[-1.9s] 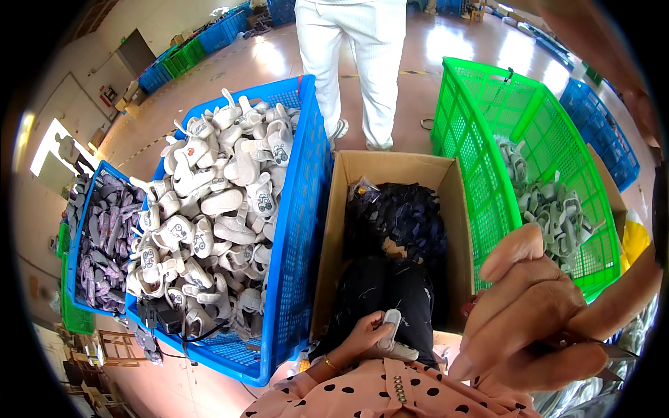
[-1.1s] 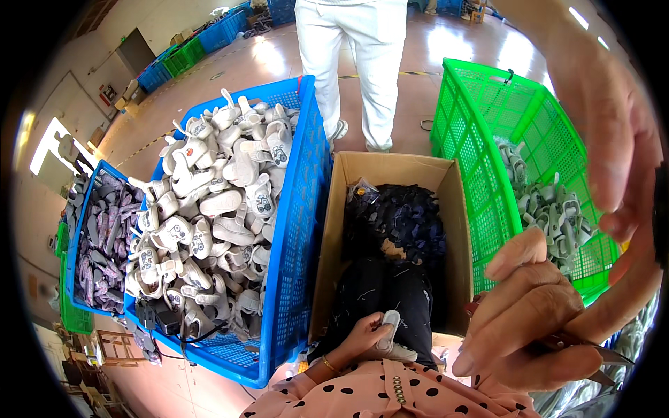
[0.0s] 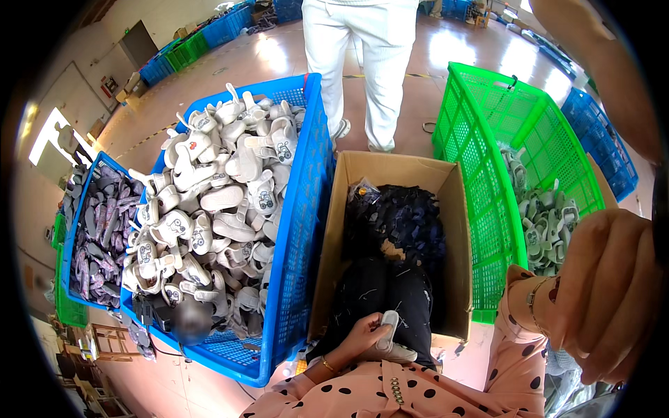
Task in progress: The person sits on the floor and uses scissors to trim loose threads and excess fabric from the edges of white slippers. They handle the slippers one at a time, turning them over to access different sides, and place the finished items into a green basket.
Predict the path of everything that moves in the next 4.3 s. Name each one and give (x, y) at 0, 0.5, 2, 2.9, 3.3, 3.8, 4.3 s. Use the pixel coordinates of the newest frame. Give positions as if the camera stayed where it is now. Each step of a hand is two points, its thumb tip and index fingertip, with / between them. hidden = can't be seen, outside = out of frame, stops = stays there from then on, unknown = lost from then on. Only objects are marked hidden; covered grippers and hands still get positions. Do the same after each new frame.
small thread snip scissors: hidden hidden (480, 277) (579, 365) hidden hidden hidden

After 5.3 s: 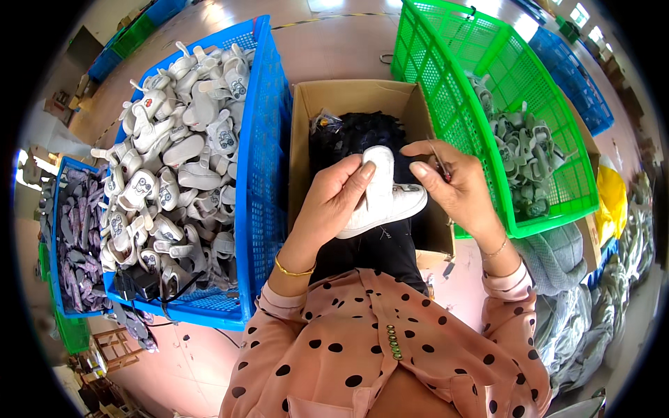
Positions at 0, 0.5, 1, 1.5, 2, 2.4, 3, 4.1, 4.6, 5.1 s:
white slipper with cartoon print and strap: (380, 199) (416, 208) (408, 217) (389, 289) (376, 290) (380, 286) stops
small thread snip scissors: (441, 165) (463, 147) (443, 164) (405, 260) (391, 244) (396, 253) (391, 262) (388, 263) (386, 262) (398, 259)
left hand: (374, 167)/(378, 179) (409, 207)/(408, 195) (402, 196)/(398, 188) (388, 294)/(390, 281) (373, 267)/(372, 265) (371, 258)/(373, 262) (379, 265)/(381, 253) (373, 256)/(371, 257) (375, 258)/(371, 260) (368, 254)/(368, 258)
right hand: (411, 168)/(411, 155) (438, 148)/(430, 165) (420, 173)/(428, 199) (392, 257)/(402, 268) (381, 249)/(386, 260) (392, 260)/(403, 256) (391, 270)/(409, 268) (388, 268)/(405, 266) (385, 267)/(402, 267) (391, 263)/(398, 262)

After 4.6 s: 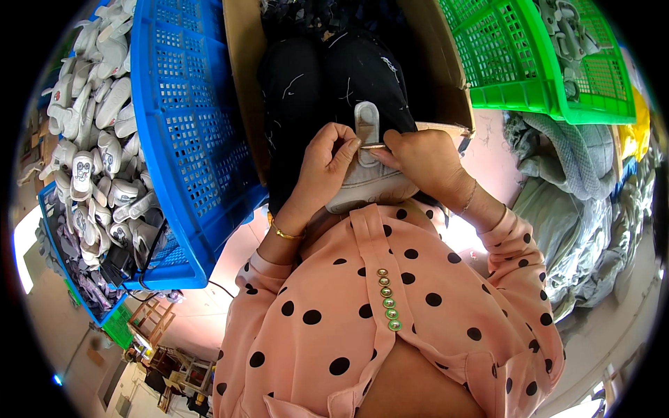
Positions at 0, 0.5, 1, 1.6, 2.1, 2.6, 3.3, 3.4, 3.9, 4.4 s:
white slipper with cartoon print and strap: (369, 178) (370, 177) (369, 155) (366, 156) (347, 140) (259, 107) (245, 66) (249, 60) (246, 55) (267, 59)
small thread snip scissors: (376, 145) (393, 140) (381, 119) (398, 53) (371, 38) (333, 21) (381, 45) (409, 29) (426, 37) (379, 60)
left hand: (358, 142)/(353, 145) (343, 139)/(346, 144) (355, 170)/(347, 148) (360, 172)/(354, 152) (347, 168)/(343, 151) (268, 137)/(257, 126) (283, 94)/(275, 80) (290, 86)/(284, 75) (292, 91)/(296, 86) (317, 104)/(318, 98)
right hand: (376, 153)/(402, 150) (383, 147)/(395, 144) (366, 129)/(376, 140) (380, 61)/(383, 78) (366, 36)/(382, 61) (302, 40)/(297, 45) (320, 66)/(347, 51) (348, 46)/(361, 48) (404, 49)/(421, 32) (377, 84)/(436, 64)

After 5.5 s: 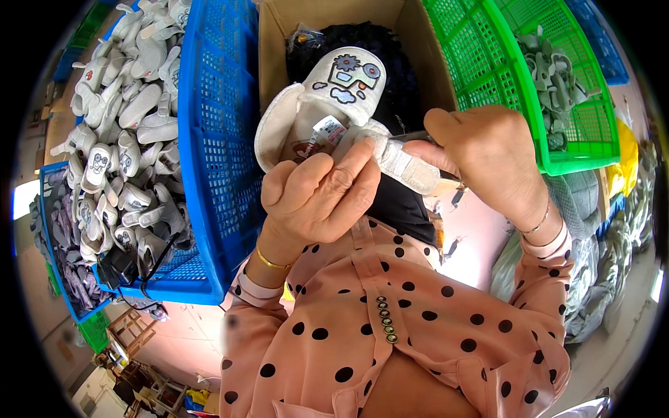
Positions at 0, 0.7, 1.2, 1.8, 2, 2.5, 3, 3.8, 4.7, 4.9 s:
white slipper with cartoon print and strap: (332, 113) (334, 115) (327, 121) (375, 112) (376, 108) (387, 96) (386, 113) (392, 167) (386, 192) (380, 194)
small thread snip scissors: (414, 137) (411, 143) (456, 77) (433, 135) (431, 141) (450, 137) (413, 169) (452, 137) (431, 121) (416, 150)
left hand: (365, 161)/(364, 166) (368, 167)/(367, 169) (359, 171)/(365, 169) (370, 175)/(375, 157) (382, 172)/(383, 158) (326, 165)/(338, 169) (351, 130)/(359, 118) (372, 140)/(371, 121) (361, 155)/(362, 159) (362, 153)/(363, 153)
right hand: (416, 155)/(457, 142) (414, 158)/(456, 145) (436, 86)/(450, 76) (402, 149)/(402, 159) (398, 150)/(404, 161) (412, 134)/(417, 150) (390, 171)/(395, 180) (429, 144)/(417, 141) (403, 124)/(407, 124) (393, 148)/(396, 143)

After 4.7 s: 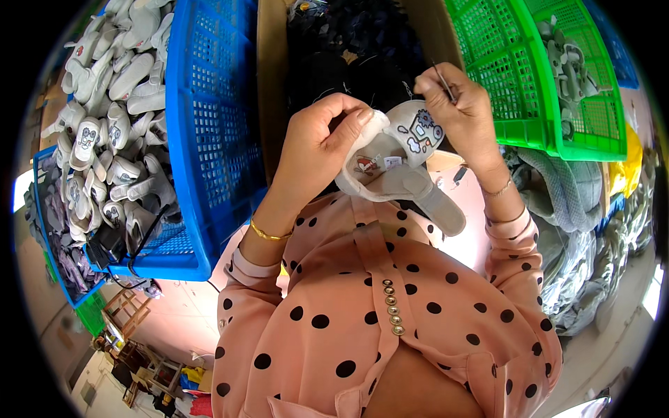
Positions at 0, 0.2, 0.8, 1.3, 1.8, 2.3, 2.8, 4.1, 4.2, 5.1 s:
white slipper with cartoon print and strap: (393, 157) (387, 159) (394, 147) (386, 138) (384, 147) (384, 182) (385, 186) (374, 183) (375, 181) (374, 94)
small thread snip scissors: (445, 85) (429, 113) (415, 91) (426, 85) (427, 102) (419, 150) (404, 167) (424, 162) (411, 165) (464, 123)
left hand: (367, 114)/(368, 119) (368, 112)/(369, 114) (376, 124)/(385, 115) (361, 99)/(354, 91) (369, 128)/(380, 115) (374, 166)/(383, 156) (375, 167)/(380, 159) (355, 137)/(359, 114) (360, 157)/(365, 121) (329, 85)/(293, 44)
right hand: (414, 85)/(418, 86) (403, 108)/(406, 104) (397, 106)/(396, 112) (404, 96)/(403, 108) (401, 108)/(402, 118) (401, 150)/(407, 154) (402, 175)/(427, 171) (405, 172)/(413, 157) (394, 173)/(405, 156) (434, 123)/(428, 101)

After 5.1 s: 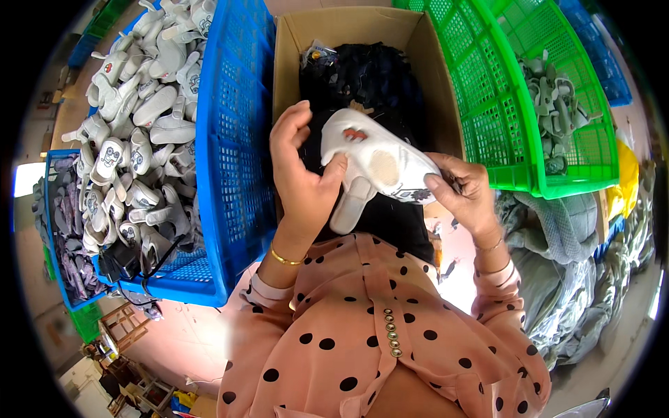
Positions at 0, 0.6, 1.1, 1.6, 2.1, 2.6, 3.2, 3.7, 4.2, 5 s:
white slipper with cartoon print and strap: (374, 159) (383, 213) (375, 227) (374, 220) (383, 199) (368, 151) (364, 137) (383, 109) (374, 103) (368, 109)
small thread snip scissors: (450, 180) (422, 164) (414, 193) (410, 189) (411, 174) (426, 189) (428, 172) (438, 148) (423, 144) (428, 147)
left hand: (338, 150)/(310, 115) (368, 179)/(365, 182) (377, 202)/(383, 197) (348, 153)/(357, 149) (380, 227)/(388, 212) (395, 185)/(391, 161) (386, 164)/(375, 143) (398, 174)/(407, 160) (386, 168)/(395, 153) (370, 144)/(369, 131)
right hand: (424, 182)/(420, 161) (406, 178)/(416, 148) (409, 200)/(413, 197) (407, 200)/(411, 195) (398, 183)/(404, 160) (409, 190)/(412, 161) (405, 167)/(411, 149) (417, 146)/(403, 146) (404, 141)/(390, 148) (407, 146)/(401, 138)

